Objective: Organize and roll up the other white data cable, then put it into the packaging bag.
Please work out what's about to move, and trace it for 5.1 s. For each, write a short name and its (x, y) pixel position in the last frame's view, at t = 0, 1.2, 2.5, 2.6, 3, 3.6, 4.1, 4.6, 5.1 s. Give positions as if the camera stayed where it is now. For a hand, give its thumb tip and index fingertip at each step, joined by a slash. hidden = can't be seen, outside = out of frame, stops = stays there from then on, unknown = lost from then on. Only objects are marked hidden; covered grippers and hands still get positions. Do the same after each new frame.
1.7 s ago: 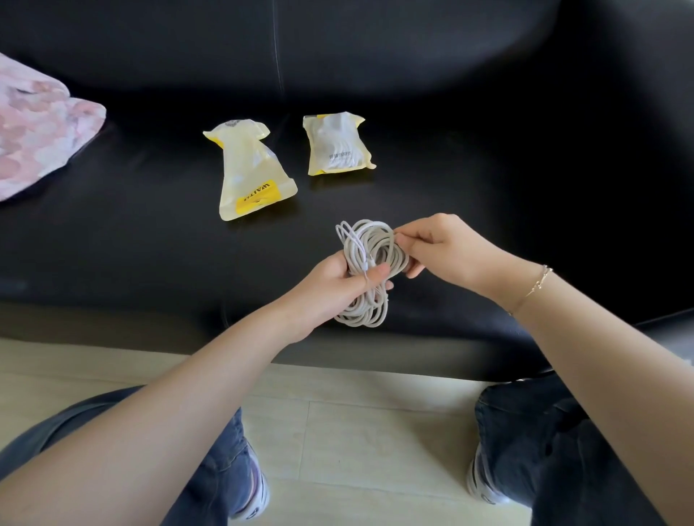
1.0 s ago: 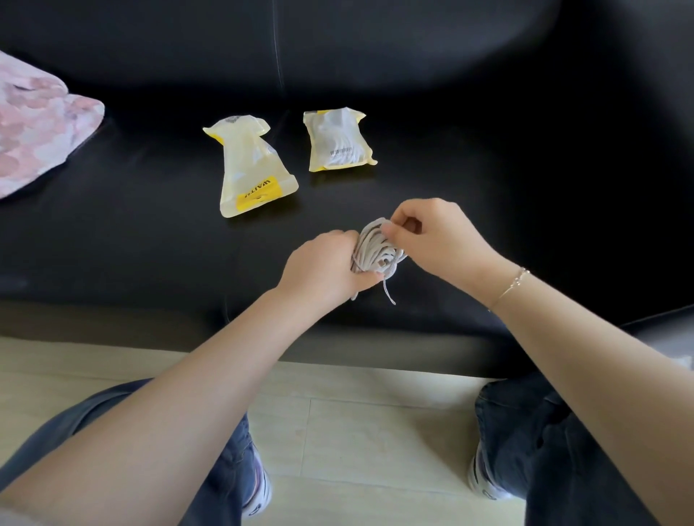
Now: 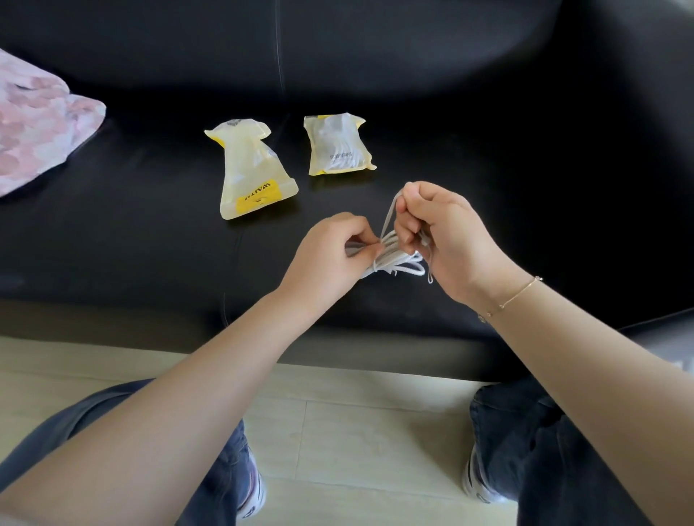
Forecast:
coiled white data cable: (388, 255) (364, 219) (377, 276) (370, 266) (354, 236) (377, 222) (422, 241) (406, 237) (394, 264)
yellow and clear packaging bag: (250, 169) (250, 169) (250, 169) (250, 169) (250, 169) (260, 183) (303, 226) (318, 225) (332, 224)
left hand: (378, 246)/(372, 250) (330, 202)/(338, 218) (362, 234)/(357, 256) (359, 226)/(354, 247) (306, 175)/(292, 184) (271, 230)/(280, 225) (330, 259)/(326, 273) (336, 261)/(342, 256) (362, 268)/(357, 263)
right hand: (405, 192)/(400, 217) (379, 265)/(373, 281) (374, 267)/(361, 257) (369, 296)/(363, 253) (352, 255)/(373, 250) (378, 241)/(397, 240) (419, 261)/(439, 261) (397, 224)/(384, 236) (378, 249)/(376, 270)

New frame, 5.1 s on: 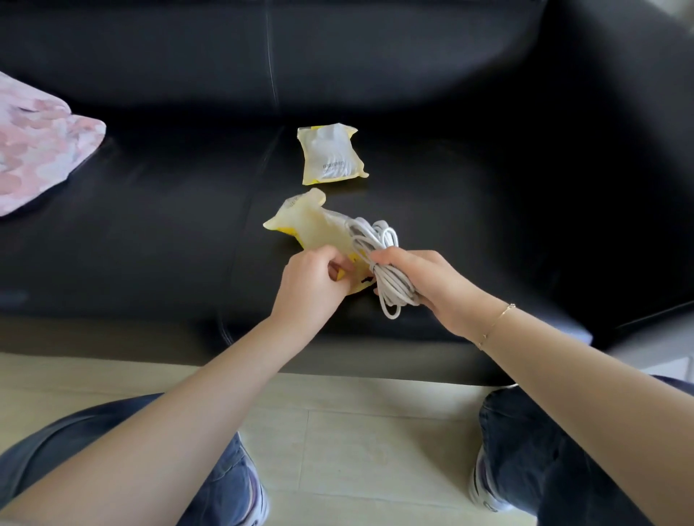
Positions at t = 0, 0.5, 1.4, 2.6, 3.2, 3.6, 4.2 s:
coiled white data cable: (386, 269) (390, 250) (370, 260) (378, 279) (384, 264) (379, 262) (369, 270)
yellow and clear packaging bag: (321, 231) (319, 230) (333, 215) (337, 283) (343, 289) (333, 283) (332, 285)
left hand: (355, 274)/(350, 270) (343, 260)/(351, 252) (332, 258)/(337, 262) (366, 317)/(352, 231) (378, 300)/(366, 227) (362, 317)/(335, 236) (365, 317)/(336, 230)
right hand: (370, 255)/(369, 276) (374, 255)/(386, 274) (363, 277)/(368, 264) (366, 306)/(362, 241) (384, 269)/(392, 242) (377, 259)/(384, 248) (355, 258)/(355, 258)

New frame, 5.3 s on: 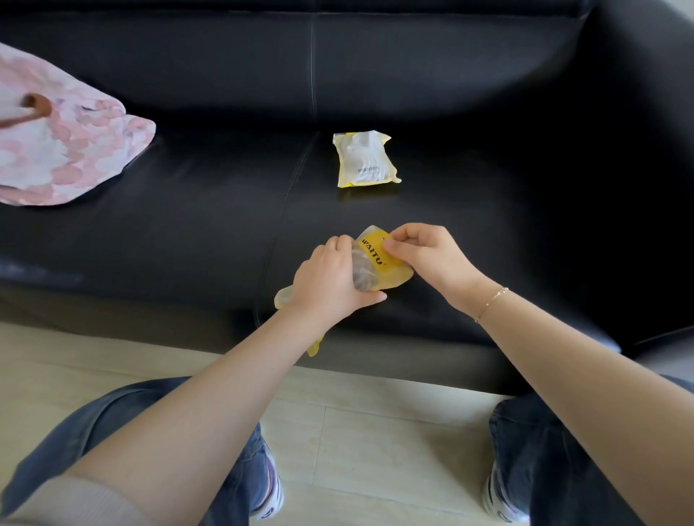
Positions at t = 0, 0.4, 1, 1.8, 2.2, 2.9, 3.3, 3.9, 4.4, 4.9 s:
coiled white data cable: (363, 271) (372, 270) (377, 269) (385, 267) (381, 238) (395, 251) (400, 251) (397, 258) (403, 261) (405, 265)
yellow and clear packaging bag: (363, 268) (375, 266) (376, 270) (388, 255) (384, 223) (395, 239) (403, 238) (400, 246) (404, 247) (408, 250)
left hand: (386, 289)/(351, 237) (396, 287)/(363, 245) (397, 287)/(361, 251) (393, 213)/(390, 217) (388, 186)/(377, 189) (391, 202)/(386, 206) (391, 193)/(393, 201) (370, 196)/(374, 207) (389, 203)/(388, 198) (395, 205)/(396, 201)
right hand: (385, 238)/(382, 246) (388, 245)/(383, 262) (373, 254)/(374, 255) (415, 196)/(425, 183) (415, 213)/(410, 212) (434, 190)/(426, 197) (445, 190)/(440, 207) (430, 204)/(420, 201) (432, 204)/(424, 200) (427, 206)/(425, 212)

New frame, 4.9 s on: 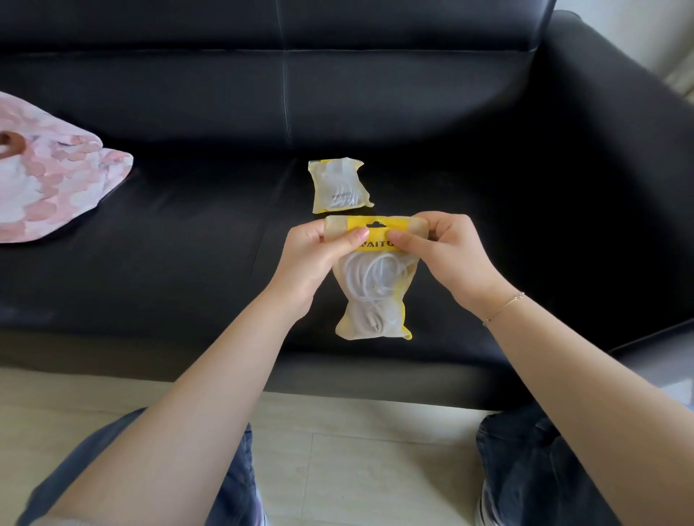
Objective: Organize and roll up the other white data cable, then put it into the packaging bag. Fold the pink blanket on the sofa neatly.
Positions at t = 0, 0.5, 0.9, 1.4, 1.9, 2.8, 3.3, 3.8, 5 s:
coiled white data cable: (373, 291) (371, 296) (370, 298) (370, 292) (407, 246) (469, 250) (478, 265) (504, 261) hidden
yellow and clear packaging bag: (375, 277) (372, 283) (372, 286) (372, 281) (409, 242) (465, 246) (470, 264) (502, 250) (502, 250)
yellow and clear packaging bag with white contents: (338, 185) (338, 185) (338, 185) (345, 180) (349, 176) (399, 207) (425, 236) (432, 215) (432, 215)
left hand: (362, 232)/(365, 227) (369, 241)/(368, 234) (372, 240)/(369, 232) (341, 228)/(344, 243) (357, 205)/(350, 172) (361, 193)/(383, 201) (398, 231)/(378, 229) (324, 280)/(338, 259) outside
right hand: (392, 232)/(392, 238) (381, 239)/(382, 241) (379, 234)/(378, 240) (398, 226)/(396, 239) (454, 198)/(453, 221) (527, 212)/(517, 225) (508, 253)/(538, 223) (399, 262)/(386, 249) outside

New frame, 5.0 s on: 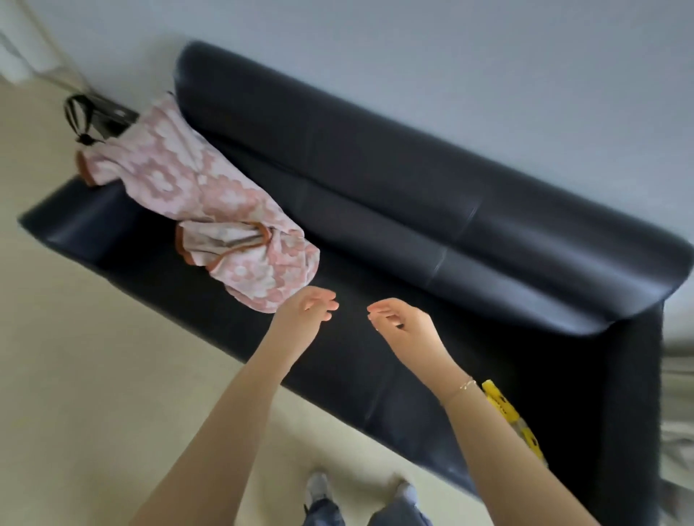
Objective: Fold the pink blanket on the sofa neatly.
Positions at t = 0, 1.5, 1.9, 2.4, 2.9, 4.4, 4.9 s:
pink floral blanket: (211, 206) (211, 206) (211, 206) (201, 193) (160, 166) (130, 151) (197, 197)
left hand: (324, 302)/(337, 297) (84, 115)/(101, 119) (79, 154)/(80, 167) (98, 139)/(99, 139) (46, 100)/(61, 96) (145, 177)/(153, 179) (261, 229)/(275, 229)
right hand: (374, 313)/(366, 311) (133, 134)/(130, 135) (78, 154)/(74, 149) (80, 175)/(75, 171) (82, 120)/(87, 125) (157, 221)/(163, 222) (266, 270)/(267, 270)

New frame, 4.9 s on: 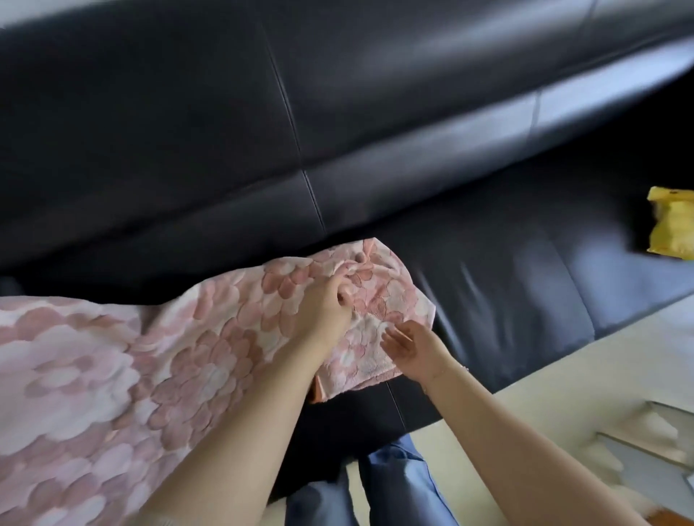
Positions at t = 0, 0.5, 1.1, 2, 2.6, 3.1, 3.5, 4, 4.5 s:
pink floral blanket: (206, 363) (231, 347) (211, 356) (237, 342) (261, 343) (349, 325) (431, 332) (508, 308) (457, 325)
left hand: (340, 298)/(350, 277) (328, 307)/(325, 309) (343, 378)/(363, 341) (316, 368)/(324, 377) (347, 403)/(369, 410) (449, 296)/(463, 297) (493, 248)/(469, 244) (599, 230)/(605, 208) (496, 276)/(490, 259)
right hand: (394, 332)/(389, 329) (393, 269)/(374, 286) (481, 274)/(468, 240) (473, 264)/(468, 249) (478, 378)/(474, 362) (502, 335)/(497, 338) (494, 299)/(486, 293) (588, 329)/(595, 333) (546, 290)/(531, 269)

